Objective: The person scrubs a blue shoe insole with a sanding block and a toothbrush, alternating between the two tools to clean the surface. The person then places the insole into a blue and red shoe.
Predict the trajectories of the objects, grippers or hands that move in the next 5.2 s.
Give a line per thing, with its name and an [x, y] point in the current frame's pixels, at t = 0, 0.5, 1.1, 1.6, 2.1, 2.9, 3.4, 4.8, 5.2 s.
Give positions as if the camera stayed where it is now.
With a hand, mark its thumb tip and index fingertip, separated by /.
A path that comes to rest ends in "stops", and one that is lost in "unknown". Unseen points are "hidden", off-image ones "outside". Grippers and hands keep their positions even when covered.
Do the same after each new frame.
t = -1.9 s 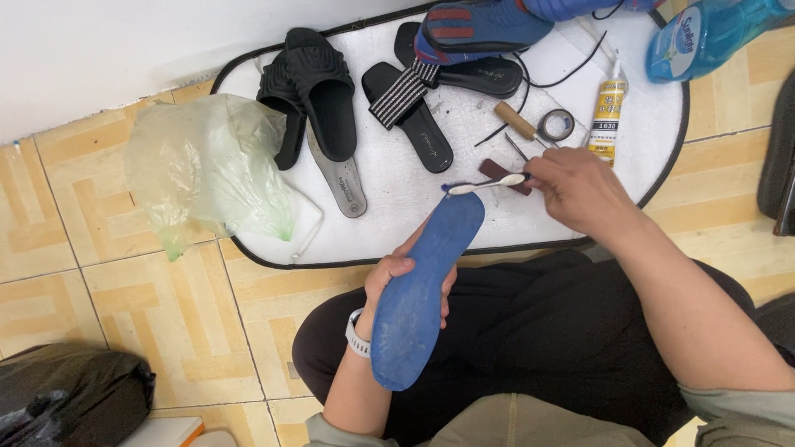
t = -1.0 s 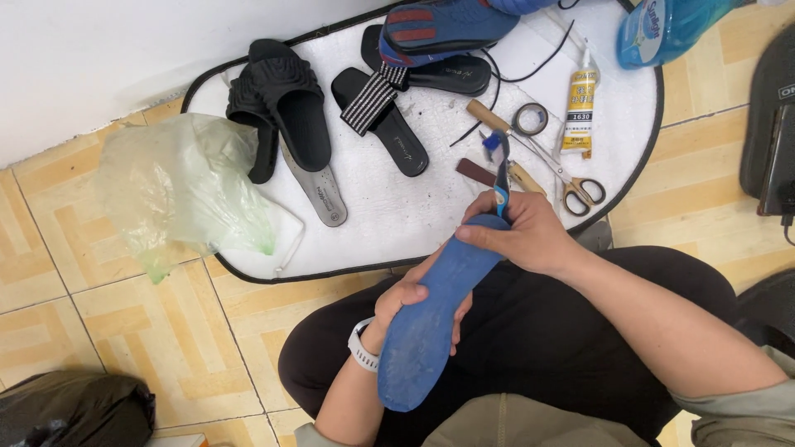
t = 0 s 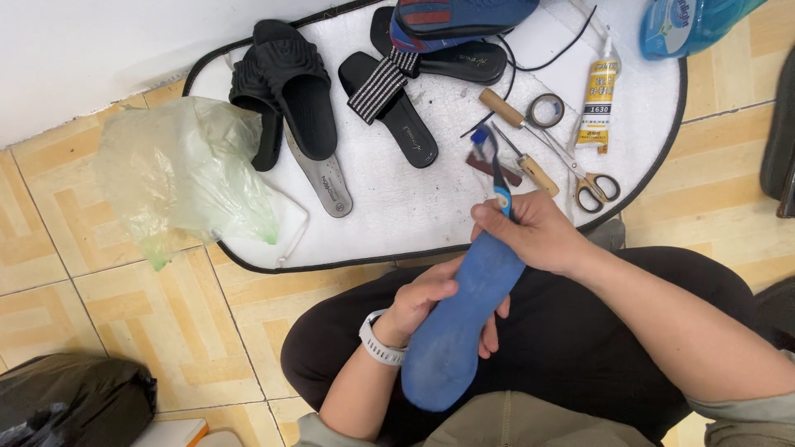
blue shoe insole: [465, 310] [438, 316] [431, 309] [434, 313] [434, 309] [435, 311] stops
blue and white toothbrush: [499, 184] [513, 169] [460, 179] stops
dark red-brown sanding block: [492, 169] [492, 169] [494, 164] [465, 188] [422, 248] [423, 237] [459, 204] [453, 213] [467, 201]
left hand: [457, 285]/[511, 257] [432, 241]/[477, 289] [423, 240]/[465, 286] [428, 240]/[477, 280] [426, 255]/[455, 206] [433, 262]/[467, 214] stops
right hand: [475, 207]/[473, 238] [548, 159]/[555, 154] [506, 173]/[511, 161] [497, 174]/[482, 172] [455, 229]/[451, 229] [459, 231]/[464, 219] [460, 240]/[453, 233] [470, 254]/[453, 238] [488, 234]/[469, 221]

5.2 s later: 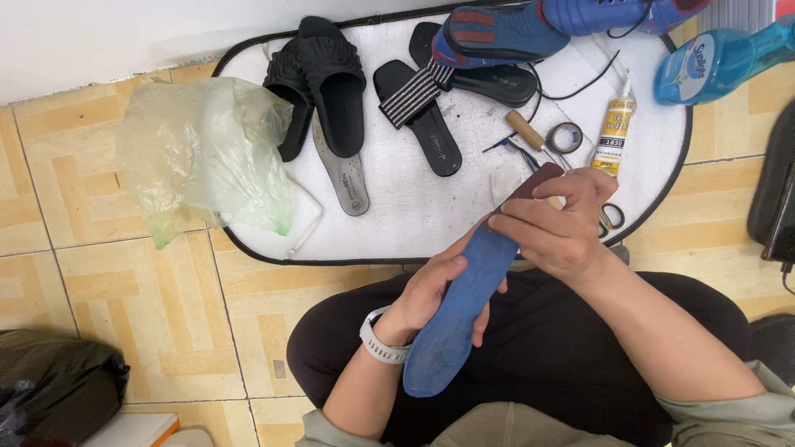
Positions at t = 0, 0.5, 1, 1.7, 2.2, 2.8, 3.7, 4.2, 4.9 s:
dark red-brown sanding block: [532, 186] [512, 201] [523, 193] [529, 196] [531, 190] [527, 195] [521, 198] [543, 188] [514, 210]
right hand: [521, 232]/[497, 221] [498, 271]/[475, 244] [505, 255]/[480, 230] [508, 227]/[494, 226] [503, 228]/[491, 224] [487, 244]/[482, 231] [484, 242]/[477, 237] [523, 226]/[499, 216] [487, 283]/[467, 252]

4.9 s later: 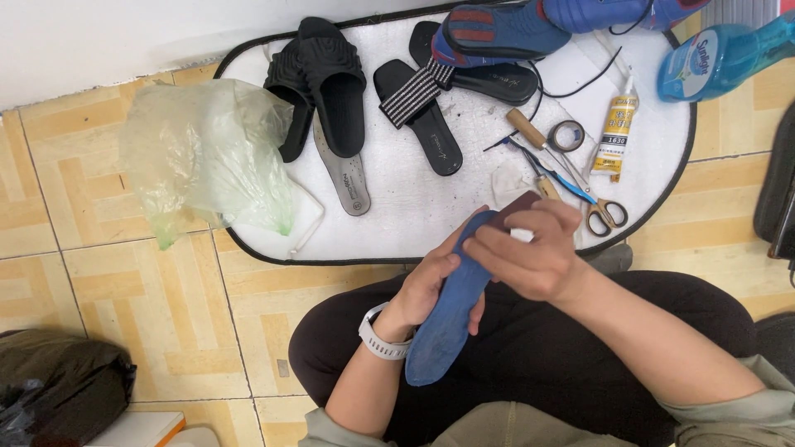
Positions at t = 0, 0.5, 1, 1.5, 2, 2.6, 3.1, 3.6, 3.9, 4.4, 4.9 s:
blue shoe insole: [451, 302] [449, 301] [451, 303] [453, 300] [450, 297] [452, 297] [456, 294] [478, 285] stops
dark red-brown sanding block: [514, 211] [513, 207] [517, 201] [529, 190] [506, 221] [518, 178] [519, 180] [494, 223] [505, 213] [511, 194] [510, 210]
left hand: [456, 262]/[484, 212] [457, 264]/[485, 213] [460, 264]/[489, 217] [456, 261]/[487, 212] [452, 264]/[480, 211] [449, 260]/[480, 208] [452, 259]/[480, 212] [470, 248]/[468, 195] [469, 254]/[471, 201] [469, 260]/[475, 202] [475, 259]/[484, 207]
right hand: [487, 284]/[468, 253] [484, 273]/[466, 253] [490, 253]/[478, 232] [511, 237]/[485, 216] [474, 277]/[466, 261] [539, 161]/[521, 177] [529, 165]/[519, 176] [481, 258]/[459, 236] [479, 274]/[470, 229] [500, 201]/[489, 200] [487, 255]/[469, 234]

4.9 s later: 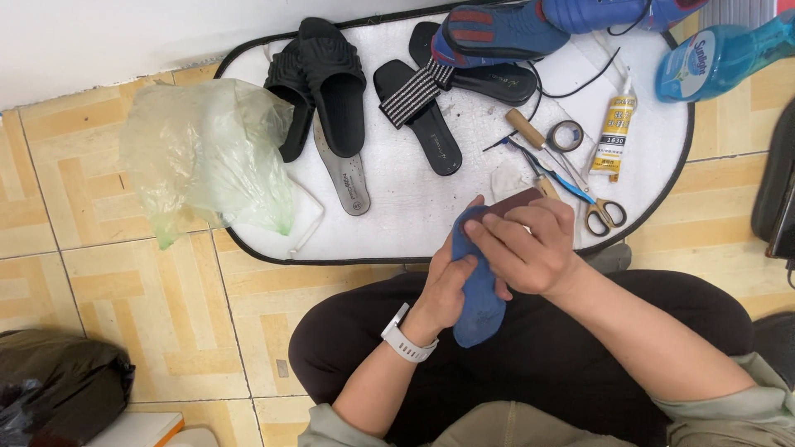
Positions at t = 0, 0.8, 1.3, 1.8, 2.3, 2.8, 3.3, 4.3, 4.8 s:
blue shoe insole: [479, 281] [477, 281] [475, 287] [473, 297] [467, 299] stops
left hand: [474, 255]/[483, 203] [470, 263]/[481, 205] [474, 260]/[487, 206] [473, 274]/[506, 268] [471, 276]/[500, 281] [472, 275]/[496, 282] [473, 277]/[495, 284] [476, 281]/[496, 273] [472, 278]/[494, 280]
right hand: [486, 250]/[468, 229] [486, 236]/[479, 219] [480, 256]/[464, 239] [492, 252]/[477, 225] [482, 288]/[471, 241] [465, 284]/[465, 262] [485, 281]/[470, 247] [475, 280]/[464, 264] [486, 279]/[474, 241]

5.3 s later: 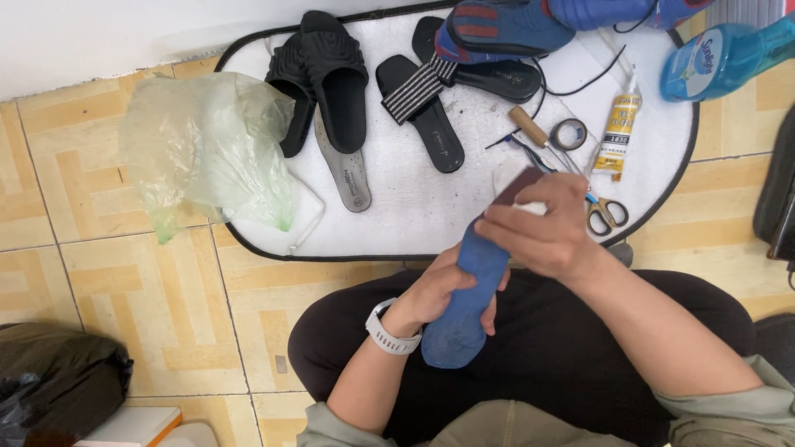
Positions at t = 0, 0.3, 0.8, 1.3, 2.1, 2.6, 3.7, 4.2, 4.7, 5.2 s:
dark red-brown sanding block: [515, 190] [509, 192] [491, 217] [507, 198] [507, 196] [509, 216] [517, 196] [508, 213] [514, 208] [510, 214]
left hand: [473, 281]/[499, 283] [474, 284]/[500, 282] [472, 278]/[495, 266] [474, 292]/[503, 283] [474, 293]/[504, 285] [472, 292]/[502, 255] [470, 289]/[495, 264] [468, 288]/[497, 258] [467, 289]/[498, 246] [463, 289]/[497, 222]
right hand: [498, 250]/[478, 228] [500, 263]/[479, 229] [493, 292]/[465, 270] [495, 279]/[478, 242] [506, 247]/[477, 226] [491, 276]/[468, 262] [485, 266]/[479, 228] [483, 276]/[466, 257] [483, 271]/[466, 247] [481, 262]/[479, 239]

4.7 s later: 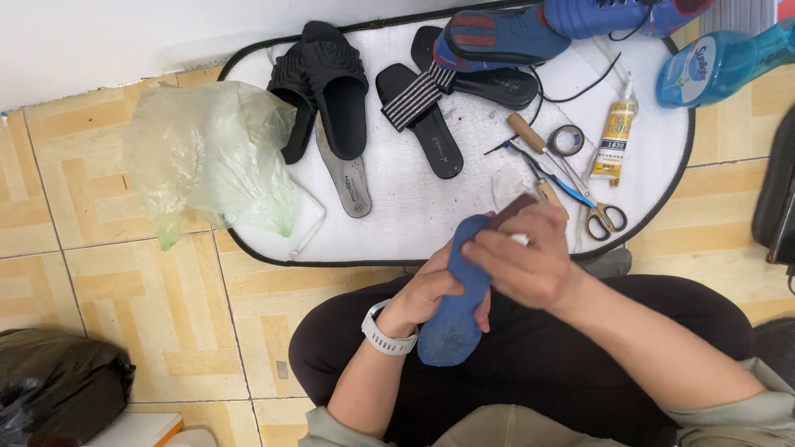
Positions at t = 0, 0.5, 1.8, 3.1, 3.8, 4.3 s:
blue shoe insole: [462, 296] [460, 292] [466, 275] [450, 259] [505, 219] [495, 231]
dark red-brown sanding block: [512, 211] [508, 217] [483, 228] [490, 264] [509, 229] [531, 197]
left hand: [466, 293]/[497, 250] [462, 292]/[496, 225] [423, 244]/[481, 208] [392, 246]/[429, 201] [476, 252]/[477, 204] [483, 265]/[481, 219]
right hand: [480, 274]/[465, 250] [479, 265]/[477, 242] [466, 258]/[451, 247] [481, 270]/[479, 273] [507, 217]/[508, 225] [510, 238]/[495, 224]

